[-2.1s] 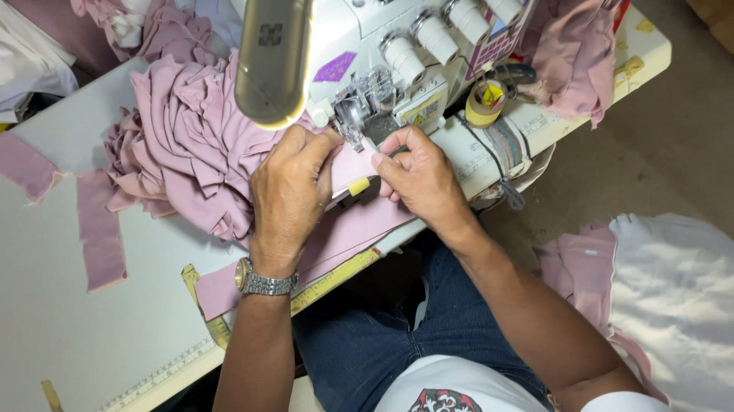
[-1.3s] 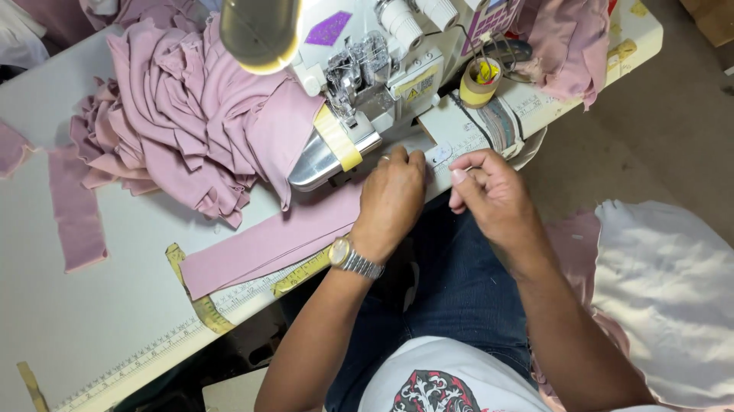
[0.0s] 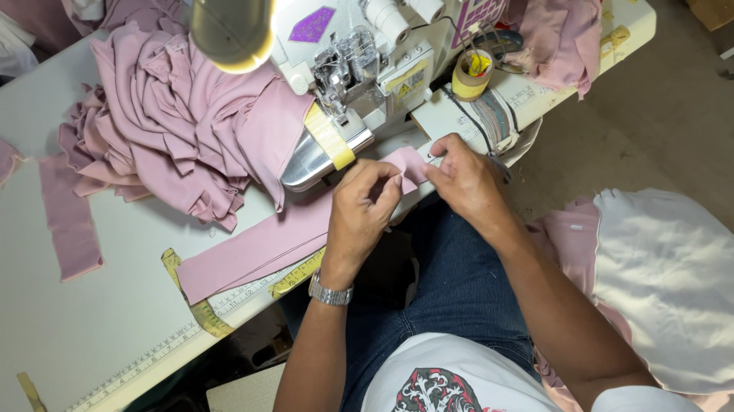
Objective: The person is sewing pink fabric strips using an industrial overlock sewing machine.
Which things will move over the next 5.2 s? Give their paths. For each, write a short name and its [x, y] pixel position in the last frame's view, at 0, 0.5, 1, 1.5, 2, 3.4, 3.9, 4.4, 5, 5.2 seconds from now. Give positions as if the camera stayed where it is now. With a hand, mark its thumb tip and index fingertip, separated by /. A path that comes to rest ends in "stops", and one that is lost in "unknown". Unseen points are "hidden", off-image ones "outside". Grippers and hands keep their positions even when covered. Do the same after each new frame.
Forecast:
pink fabric strip: [296, 232] [312, 232] [275, 257] [385, 248] [384, 254] [340, 145] [281, 102] [277, 135] stops
pink fabric strip: hidden hidden hidden [310, 229] [310, 229] [310, 229] [310, 229] [300, 233] [297, 237] [329, 209]
left hand: [397, 178]/[400, 176] [247, 262]/[242, 224] [167, 311]/[97, 322] [391, 236]/[397, 227] [382, 228]/[380, 232] [323, 126]/[331, 121] [270, 71]/[262, 73] [422, 179]/[418, 172] [401, 199]/[383, 178] [284, 240]/[283, 209]
right hand: [426, 169]/[432, 155] [397, 192]/[388, 182] [422, 181]/[426, 189] [395, 216]/[390, 224] [387, 231]/[381, 238] [366, 136]/[370, 123] [394, 152]/[396, 143] [456, 171]/[455, 167] [400, 166]/[399, 183] [424, 140]/[413, 153]

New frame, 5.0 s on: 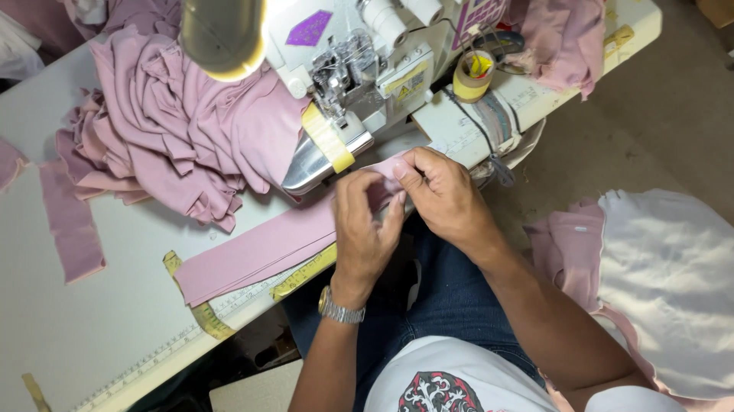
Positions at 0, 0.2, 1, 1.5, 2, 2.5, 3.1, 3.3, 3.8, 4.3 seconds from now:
pink fabric strip: [294, 235] [327, 207] [373, 247] [371, 247] [372, 240] [356, 204] [334, 140] [321, 133] [280, 139] [280, 139]
pink fabric strip: hidden hidden [272, 243] [272, 243] [272, 243] [272, 243] [272, 243] [272, 243] [272, 243] [299, 237]
left hand: [396, 196]/[378, 175] [281, 237]/[280, 207] [368, 226]/[365, 226] [362, 226]/[362, 232] [353, 222]/[352, 220] [336, 187]/[327, 177] [319, 121]/[327, 117] [307, 112]/[312, 113] [338, 161]/[346, 155] [420, 179]/[412, 167]
right hand: [395, 163]/[395, 181] [419, 137]/[409, 150] [375, 220]/[367, 232] [369, 226]/[357, 233] [379, 262]/[355, 233] [369, 174]/[365, 186] [363, 135]/[365, 122] [357, 130]/[364, 123] [479, 157]/[479, 150] [469, 162]/[467, 160]

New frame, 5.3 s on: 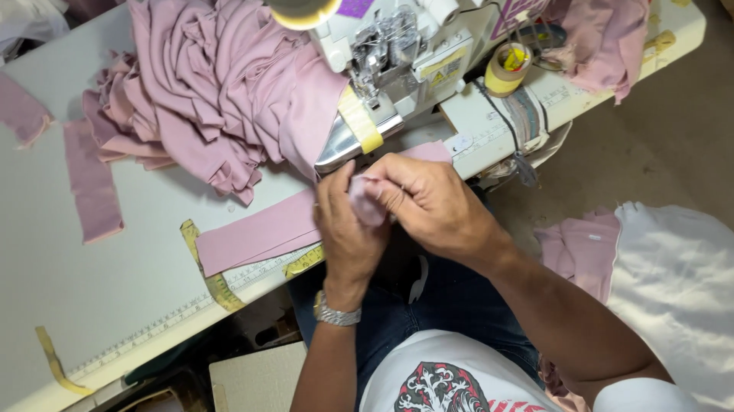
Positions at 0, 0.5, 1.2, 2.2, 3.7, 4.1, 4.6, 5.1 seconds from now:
pink fabric strip: [307, 217] [289, 230] [392, 240] [392, 235] [360, 130] [331, 99] [310, 124] [310, 124]
left hand: [382, 201]/[352, 167] [106, 303]/[84, 288] [398, 210]/[394, 208] [388, 203]/[385, 197] [336, 102]/[355, 100] [307, 66]/[322, 69] [427, 179]/[425, 160] [447, 170]/[440, 161]
right hand: [367, 176]/[363, 199] [467, 156]/[464, 162] [399, 211]/[390, 215] [399, 214]/[389, 217] [395, 123]/[391, 100] [392, 109]/[393, 95] [490, 147]/[487, 139] [485, 157]/[480, 154]

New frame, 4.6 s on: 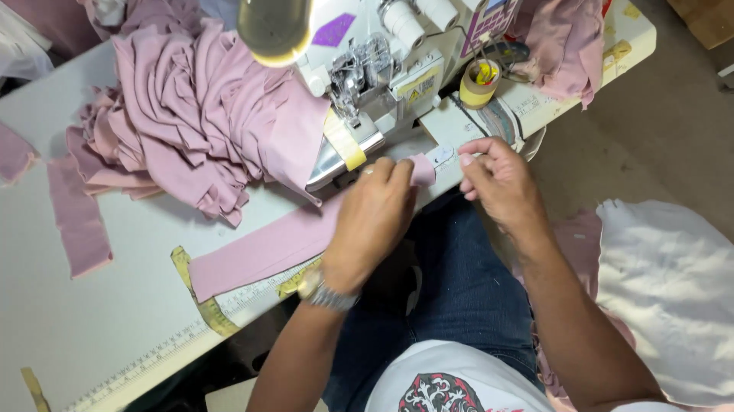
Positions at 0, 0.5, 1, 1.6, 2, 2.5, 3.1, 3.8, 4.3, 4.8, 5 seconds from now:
pink fabric strip: [303, 236] [300, 234] [302, 234] [298, 234] [339, 203] [379, 276] [340, 270] [367, 270] [367, 268] [366, 260] [375, 262]
left hand: [407, 190]/[403, 172] [427, 180]/[419, 172] [421, 182]/[415, 173] [409, 185]/[405, 176] [238, 245]/[236, 236] [320, 247]/[322, 213] [277, 299]/[288, 293] [367, 244]/[366, 245] [368, 242]/[363, 233] [352, 236]/[351, 236] [368, 246]/[363, 233]
right hand: [465, 155]/[462, 147] [462, 165]/[457, 162] [457, 167]/[451, 168] [409, 171]/[409, 175] [439, 135]/[430, 142] [493, 231]/[467, 233] [417, 223]/[413, 225] [378, 242]/[368, 245] [378, 242]/[368, 248] [374, 273]/[355, 245] [379, 236]/[366, 242]

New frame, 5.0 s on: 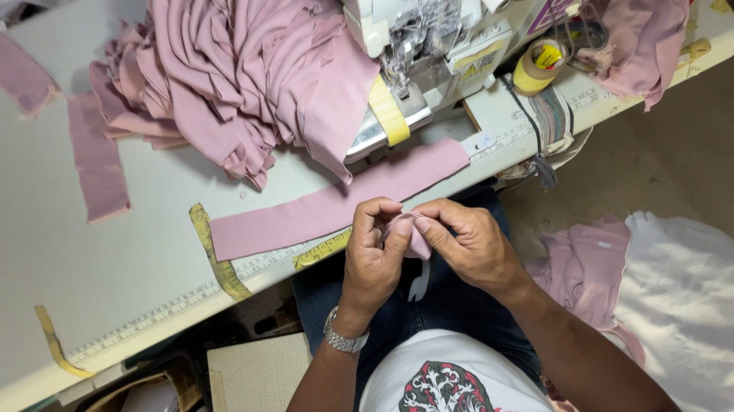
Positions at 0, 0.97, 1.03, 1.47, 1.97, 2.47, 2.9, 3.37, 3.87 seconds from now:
pink fabric strip: [414, 240] [384, 108] [376, 96] [335, 108] stops
pink fabric strip: [337, 206] [337, 206] [337, 206] [337, 206] [326, 209] [324, 205] [354, 177] [384, 210] [415, 231]
left hand: [404, 224]/[399, 210] [371, 82]/[378, 81] [364, 72]/[369, 73] [374, 106]/[385, 104] [457, 169]/[456, 169] [444, 174]/[443, 164] [219, 237]/[223, 203] [331, 230]/[326, 227] [412, 202]/[408, 207]
right hand: [419, 215]/[403, 220] [414, 106]/[419, 97] [413, 104]/[419, 95] [513, 143]/[513, 132] [506, 150]/[502, 147] [447, 159]/[446, 167] [479, 126]/[468, 134] [428, 186]/[421, 190] [418, 204]/[411, 209]

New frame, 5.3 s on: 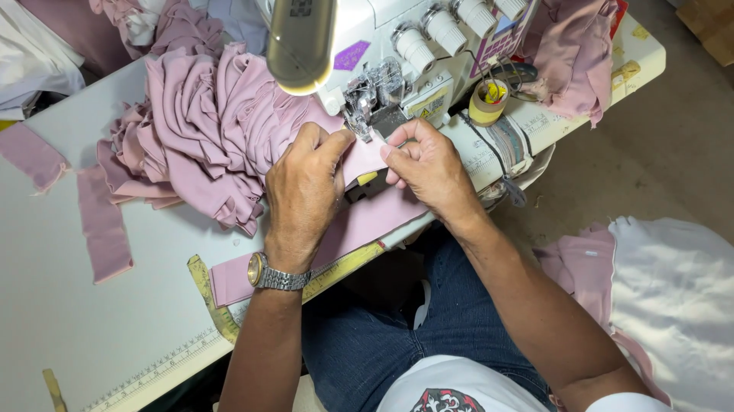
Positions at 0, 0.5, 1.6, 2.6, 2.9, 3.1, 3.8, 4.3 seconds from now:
pink fabric strip: [360, 162] [308, 113] [297, 154] [297, 154] [297, 154] [297, 154] [297, 154] hidden
pink fabric strip: [335, 240] [335, 240] [318, 241] [382, 257] [380, 262] [385, 265] [368, 159] [348, 147]
left hand: [341, 147]/[354, 145] [297, 91]/[297, 85] [409, 208]/[407, 188] [393, 237]/[392, 244] [389, 240]/[383, 246] [395, 238]/[381, 235] [360, 144]/[365, 143] [334, 127]/[340, 130]
right hand: [383, 153]/[389, 145] [396, 155]/[402, 149] [422, 189]/[427, 199] [395, 231]/[388, 234] [392, 236]/[382, 241] [396, 238]/[383, 245] [394, 158]/[393, 141] [382, 147]/[388, 140]

